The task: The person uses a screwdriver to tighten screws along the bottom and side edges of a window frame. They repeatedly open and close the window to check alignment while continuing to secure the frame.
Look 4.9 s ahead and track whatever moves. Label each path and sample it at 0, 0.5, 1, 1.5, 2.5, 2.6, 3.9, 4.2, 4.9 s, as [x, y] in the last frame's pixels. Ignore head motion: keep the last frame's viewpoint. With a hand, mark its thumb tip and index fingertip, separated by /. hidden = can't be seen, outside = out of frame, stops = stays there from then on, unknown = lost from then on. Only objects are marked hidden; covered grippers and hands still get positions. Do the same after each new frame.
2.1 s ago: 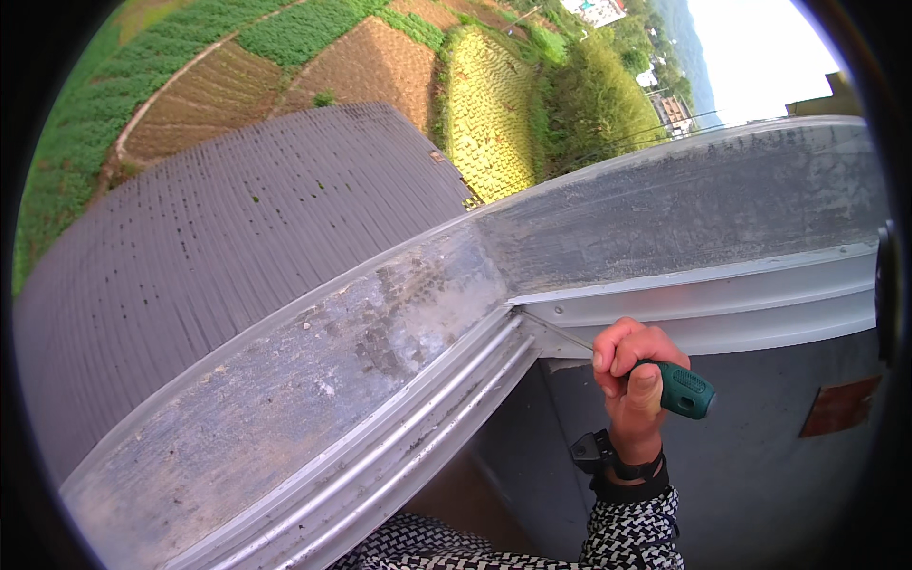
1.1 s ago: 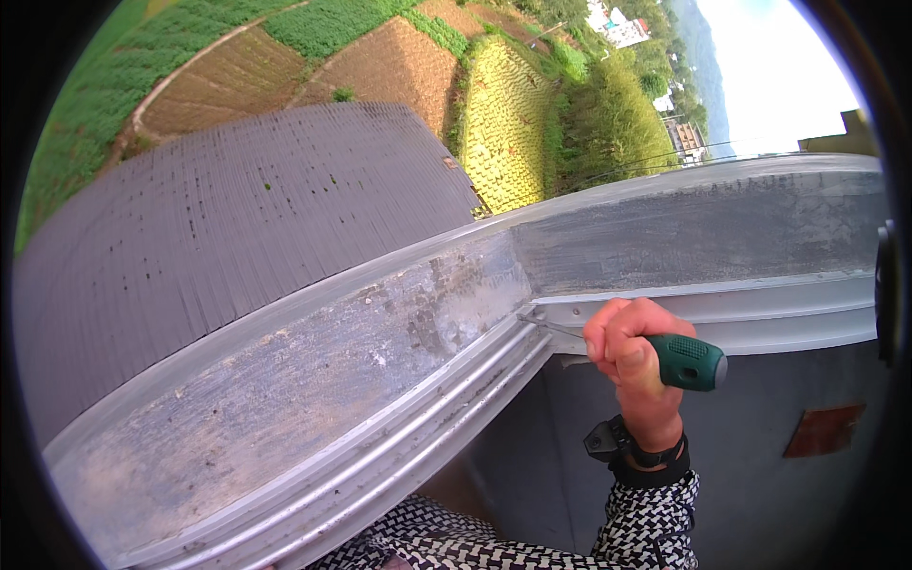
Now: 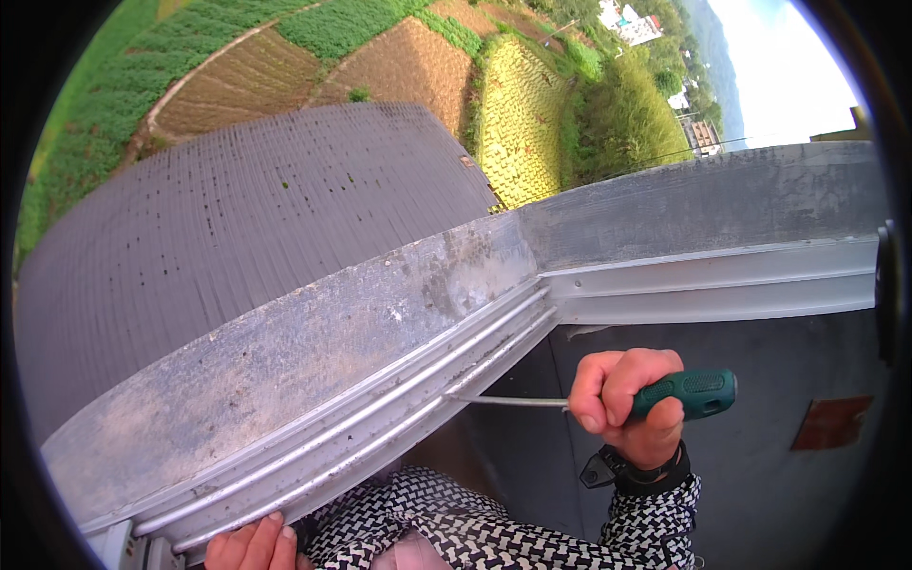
green-handled screwdriver: [598, 402] [624, 295] [574, 315] [570, 330] [562, 466] [573, 471] [582, 415] [546, 419] [492, 423]
left hand: [294, 552]/[285, 528] [295, 552]/[287, 531] [293, 549]/[290, 534] [293, 550]/[287, 533] [281, 541]/[277, 522] [281, 540]/[277, 521] [257, 527]/[255, 512] [258, 524]/[258, 511] [266, 485]/[260, 478]
right hand: [656, 414]/[608, 404] [605, 274]/[610, 287] [539, 311]/[553, 319] [519, 336]/[534, 344] [552, 476]/[550, 458] [559, 504]/[552, 476] [594, 397]/[574, 411] [552, 402]/[537, 416] [512, 397]/[499, 417]

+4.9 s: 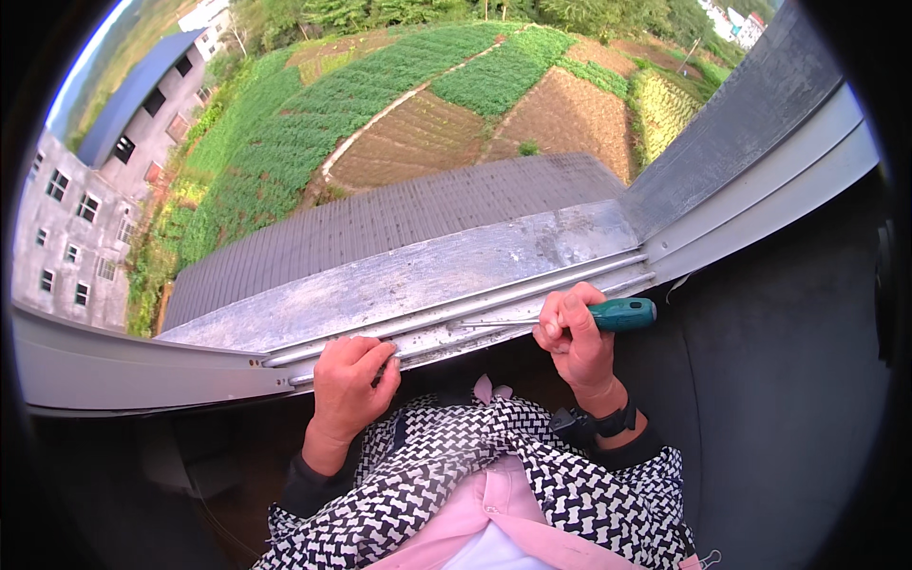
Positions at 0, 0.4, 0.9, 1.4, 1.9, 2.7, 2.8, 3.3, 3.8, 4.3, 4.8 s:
green-handled screwdriver: [563, 319] [540, 318] [638, 314] [628, 311] [659, 301] [597, 310] [678, 290] [700, 295] [682, 269] [674, 300] [688, 334]
left hand: [392, 360]/[390, 350] [393, 366]/[395, 351] [396, 382]/[398, 358] [395, 386]/[399, 359] [395, 387]/[400, 360] [394, 389]/[396, 361] [394, 390]/[395, 362] [390, 393]/[392, 364] stops
right hand: [575, 294]/[571, 319] [556, 286]/[559, 315] [659, 286]/[655, 313] [656, 285]/[652, 313] [680, 279]/[682, 306] [628, 278]/[635, 307] [700, 267]/[702, 295] [716, 290]/[712, 312] [662, 261]/[675, 278] [682, 300]/[687, 317] [704, 335]/[707, 356]

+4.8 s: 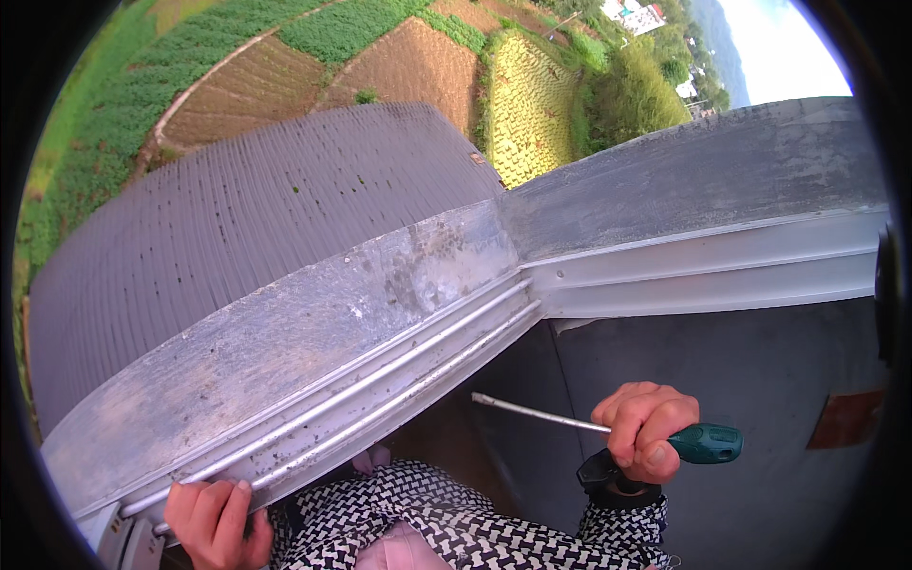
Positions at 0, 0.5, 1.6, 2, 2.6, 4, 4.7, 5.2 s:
green-handled screwdriver: [613, 430] [631, 396] [581, 320] [600, 365] [529, 388] [479, 513] [417, 526] [422, 470]
left hand: [255, 515]/[239, 489] [260, 513]/[246, 487] [262, 499]/[251, 484] [261, 498]/[250, 483] [260, 497]/[251, 480] [211, 514]/[201, 505] [359, 509]/[344, 509] [356, 490]/[337, 495]
right hand: [638, 446]/[632, 449] [637, 411]/[632, 419] [554, 299]/[560, 315] [570, 350]/[577, 364] [490, 375]/[509, 391] [451, 525]/[464, 512] outside/[431, 546] [461, 456]/[425, 465]

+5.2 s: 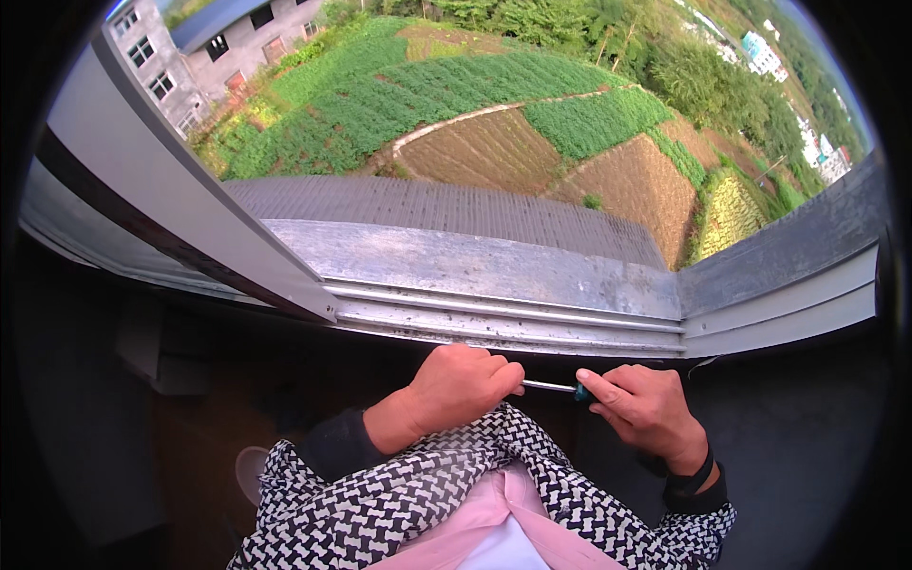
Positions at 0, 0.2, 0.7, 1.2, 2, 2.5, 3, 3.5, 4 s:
green-handled screwdriver: [573, 389] [646, 360] [495, 331] [504, 329] [624, 362] [605, 365] [613, 339] [565, 312] [493, 292]
left hand: [514, 390]/[500, 383] [401, 348]/[400, 352] [386, 335]/[387, 314] [390, 335]/[383, 302] [391, 350]/[384, 306] [392, 346]/[388, 308] [391, 348]/[385, 307] [391, 357]/[388, 318] [390, 373]/[395, 343]
right hand: [599, 401]/[584, 371] [662, 382]/[659, 348] [526, 351]/[504, 321] [540, 347]/[523, 316] [647, 384]/[639, 350] [622, 387]/[617, 351] [642, 364]/[632, 332] [593, 333]/[578, 300] [522, 309]/[498, 281]

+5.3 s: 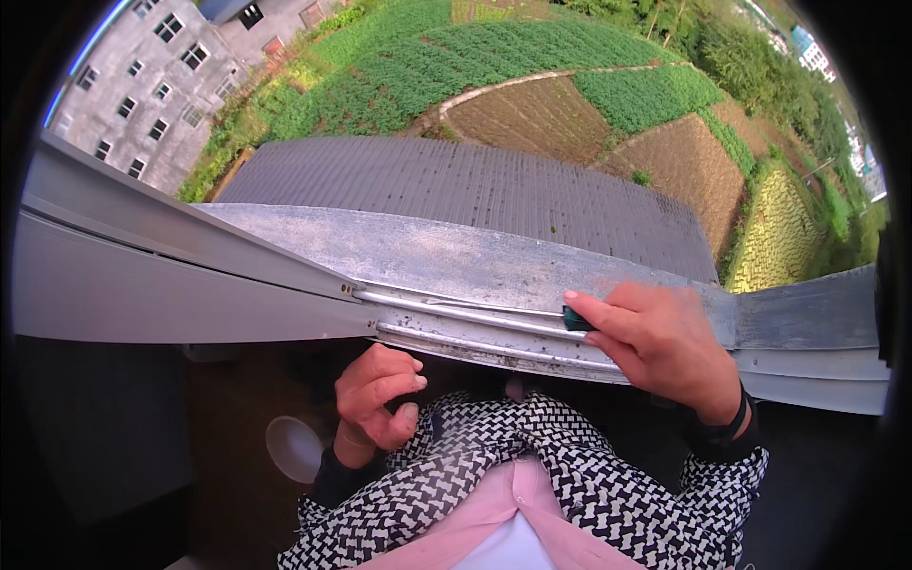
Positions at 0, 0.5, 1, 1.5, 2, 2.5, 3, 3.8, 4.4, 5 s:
green-handled screwdriver: [556, 315] [572, 342] [699, 402] [688, 406] [711, 401] [780, 426] [733, 410] [726, 402] [721, 407] [734, 417]
left hand: [411, 398]/[418, 375] [407, 352]/[411, 336] [399, 350]/[405, 342] [390, 352]/[398, 346] [392, 354]/[402, 347] [386, 357]/[396, 350] [391, 360]/[401, 350] [494, 363]/[502, 345] [605, 427]/[631, 368] [645, 385]/[648, 355]
right hand: [596, 336]/[575, 300] [609, 363]/[587, 327] [709, 425]/[707, 392] [705, 429]/[703, 395] [731, 429]/[731, 396] [788, 448]/[793, 420] [751, 448]/[755, 406] [730, 433]/[732, 411] [728, 443]/[736, 414] [732, 443]/[746, 422]

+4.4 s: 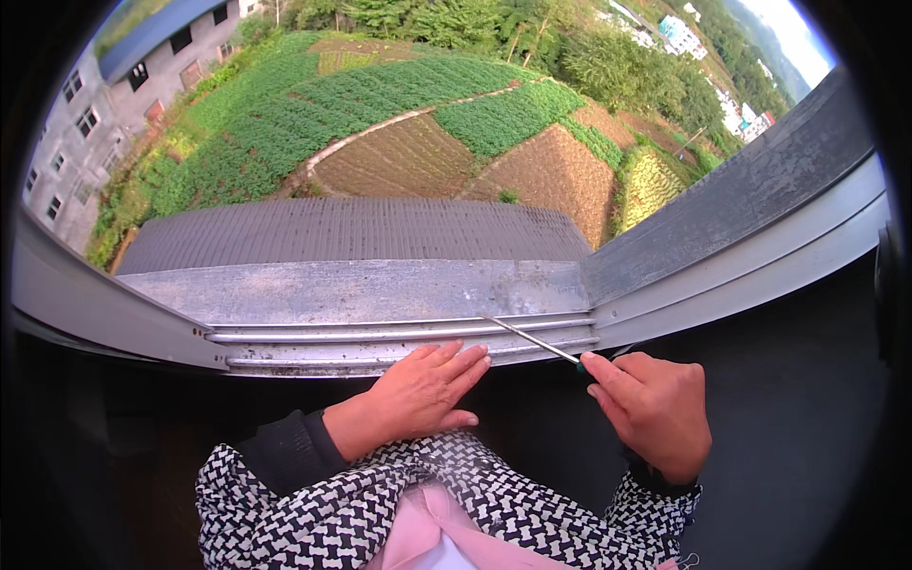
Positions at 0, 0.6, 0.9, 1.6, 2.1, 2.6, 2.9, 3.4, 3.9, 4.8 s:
green-handled screwdriver: [574, 361] [600, 367] [603, 376] [634, 356] [589, 374] [379, 356] [409, 363] [301, 365] [386, 336] [387, 311]
left hand: [471, 419]/[477, 356] [499, 369]/[493, 340] [498, 353]/[500, 319] [535, 395]/[559, 349] [266, 399]/[253, 350] [252, 419]/[247, 388] [207, 417]/[198, 387] [178, 404]/[149, 374] [168, 398]/[127, 369] [158, 371]/[104, 342]
right hand: [601, 393]/[593, 361] [613, 393]/[616, 368] [614, 399]/[621, 373] [642, 391]/[655, 365] [606, 393]/[607, 369] [418, 371]/[401, 351] [420, 374]/[405, 353] [342, 379]/[329, 358] [419, 345]/[405, 329] [423, 336]/[409, 309]

